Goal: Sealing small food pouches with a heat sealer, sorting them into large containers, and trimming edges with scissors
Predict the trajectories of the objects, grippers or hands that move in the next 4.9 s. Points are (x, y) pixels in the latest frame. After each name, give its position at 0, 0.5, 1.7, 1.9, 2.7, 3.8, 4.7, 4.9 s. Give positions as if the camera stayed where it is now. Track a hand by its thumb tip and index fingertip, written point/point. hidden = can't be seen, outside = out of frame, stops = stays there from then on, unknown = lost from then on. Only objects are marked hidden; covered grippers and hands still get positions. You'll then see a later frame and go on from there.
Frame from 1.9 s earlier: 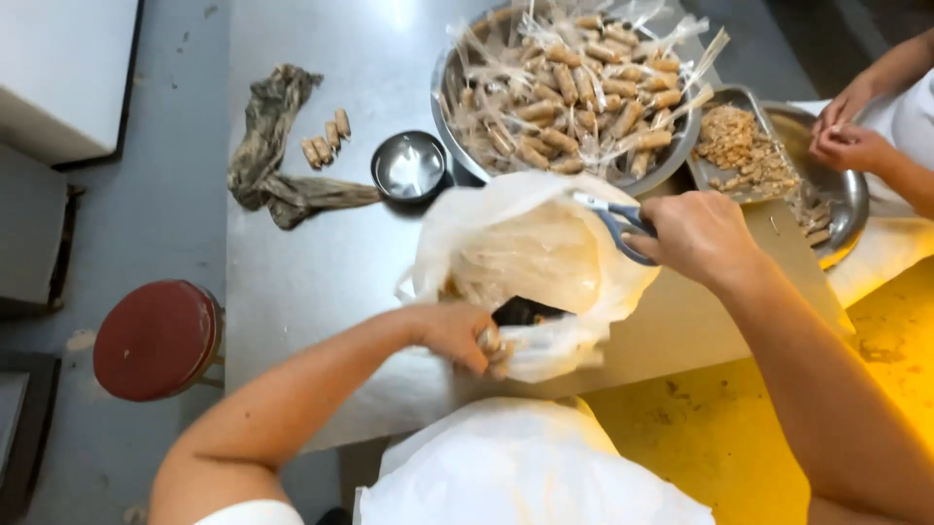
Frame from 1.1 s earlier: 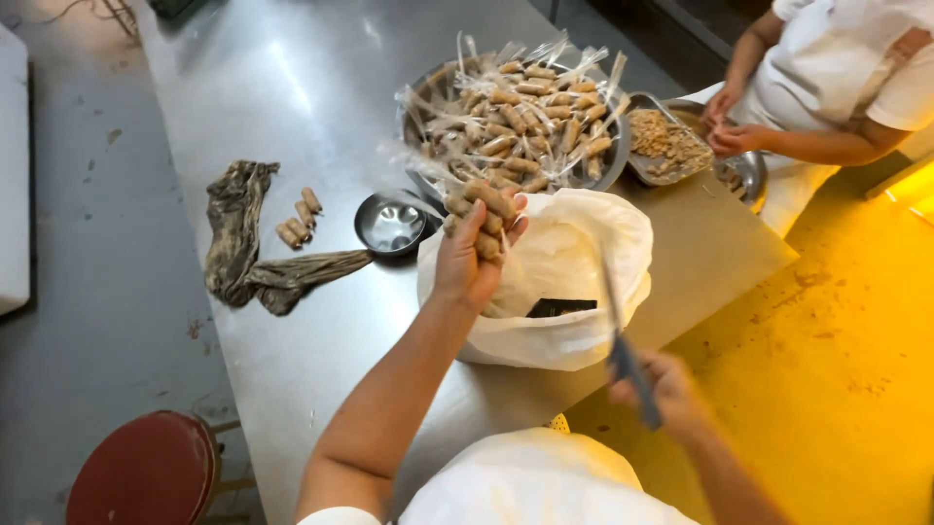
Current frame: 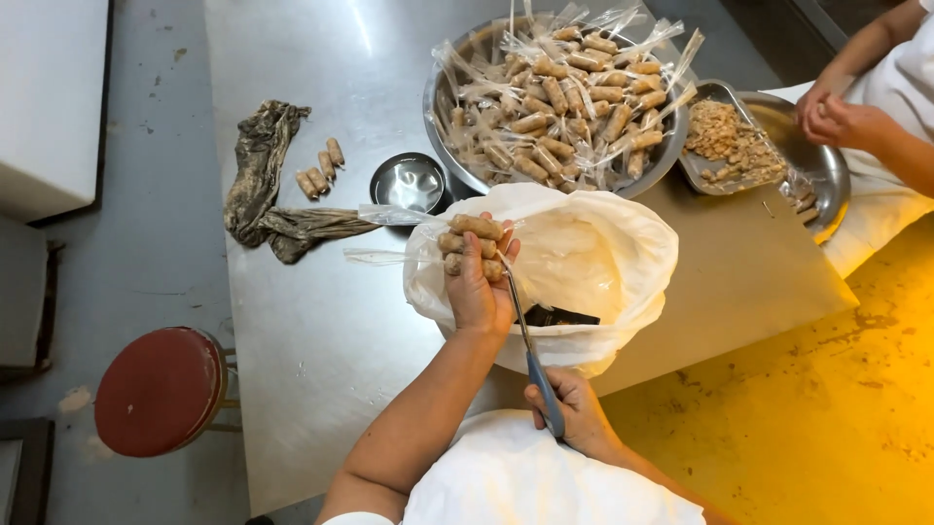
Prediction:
blue-handled scissors: (533, 359) (547, 360) (530, 360) (551, 355) (614, 305) (512, 371) (500, 436) (472, 404)
bunch of small food pouches: (473, 246) (469, 248) (483, 260) (477, 255) (282, 378) (270, 251) (218, 245) (235, 215)
white plastic bag: (547, 277) (547, 277) (547, 277) (547, 277) (496, 274) (411, 287) (382, 300) (386, 298)
crumpled gray rag: (270, 190) (270, 190) (270, 190) (270, 190) (270, 190) (270, 190) (270, 190) (263, 161)
left hand: (471, 235)/(475, 220) (464, 234)/(474, 222) (501, 249)/(496, 240) (491, 249)/(489, 235) (298, 365)/(297, 364) (276, 240)/(271, 238) (213, 251)/(232, 250) (241, 221)/(250, 215)
right hand: (527, 388)/(538, 407) (538, 395)/(568, 394) (520, 387)/(530, 397) (542, 394)/(543, 400) (589, 293)/(596, 288) (481, 364)/(488, 364) (471, 403)/(482, 419) (472, 372)/(480, 387)

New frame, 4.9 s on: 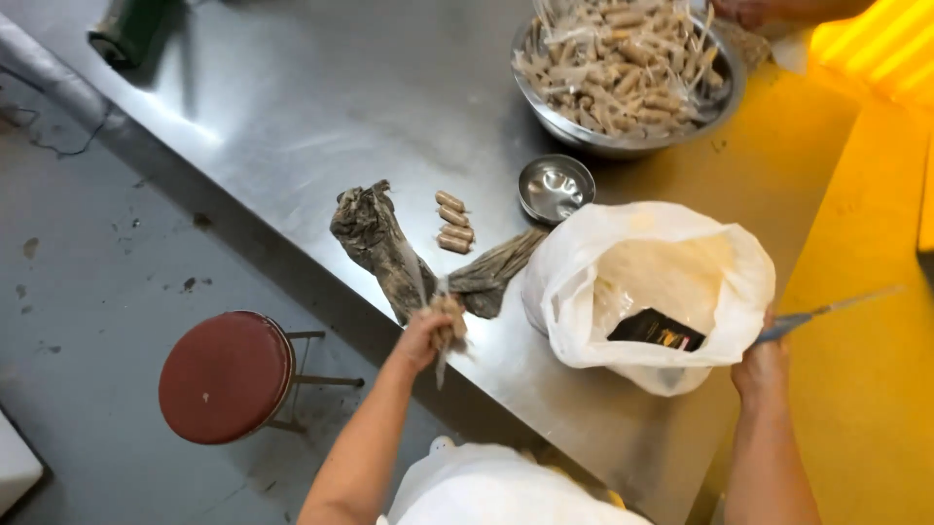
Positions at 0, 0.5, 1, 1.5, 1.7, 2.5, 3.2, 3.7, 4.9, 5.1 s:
blue-handled scissors: (800, 318) (751, 345) (763, 317) (704, 298) (728, 359) (748, 332) (581, 361) (572, 356) (575, 339) (571, 343)
bunch of small food pouches: (445, 321) (477, 296) (530, 249) (552, 322) (569, 278) (574, 244) (586, 259) (575, 262) (597, 235) (596, 234)
white plastic bag: (648, 295) (615, 295) (617, 253) (614, 269) (609, 288) (629, 282) (632, 295) stops
crumpled gray rag: (401, 265) (386, 239) stops
left hand: (457, 322)/(457, 312) (494, 291)/(488, 292) (517, 264)/(541, 252) (529, 319)/(555, 315) (564, 297)/(562, 285) (569, 260)/(564, 250) (601, 254)/(603, 248) (591, 260)/(592, 251) (612, 237)/(606, 215) (612, 241)/(603, 216)
right hand: (776, 296)/(787, 304) (717, 336)/(719, 337) (755, 343)/(784, 344) (726, 327)/(745, 337) (777, 385)/(770, 393) (781, 369)/(808, 400) (557, 381)/(550, 395) (547, 376)/(541, 391) (558, 358)/(533, 381) (551, 362)/(532, 384)

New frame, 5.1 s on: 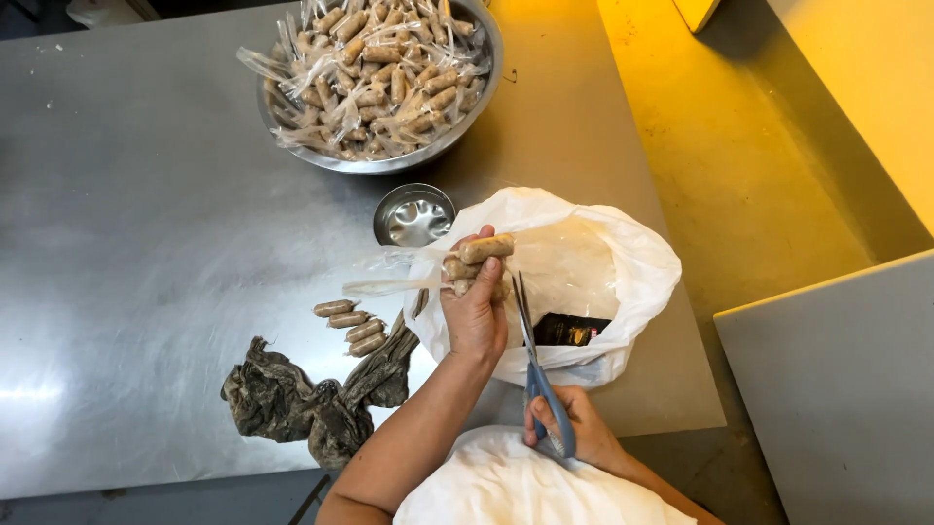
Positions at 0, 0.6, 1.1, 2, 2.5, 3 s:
blue-handled scissors: (533, 365) (529, 367) (533, 364) (641, 316) (596, 351) (601, 294)
bunch of small food pouches: (479, 262) (484, 272) (488, 273) (450, 313) (455, 294) (437, 313)
left hand: (497, 261)/(471, 240) (495, 265)/(476, 249) (496, 264)/(482, 249) (481, 334)/(480, 297) (480, 311)/(469, 276) (454, 332)/(450, 313)
right hand: (531, 400)/(530, 426) (526, 400)/(525, 424) (530, 397)/(531, 421) (680, 343)/(696, 318) (631, 332)/(636, 340) (637, 289)/(650, 292)

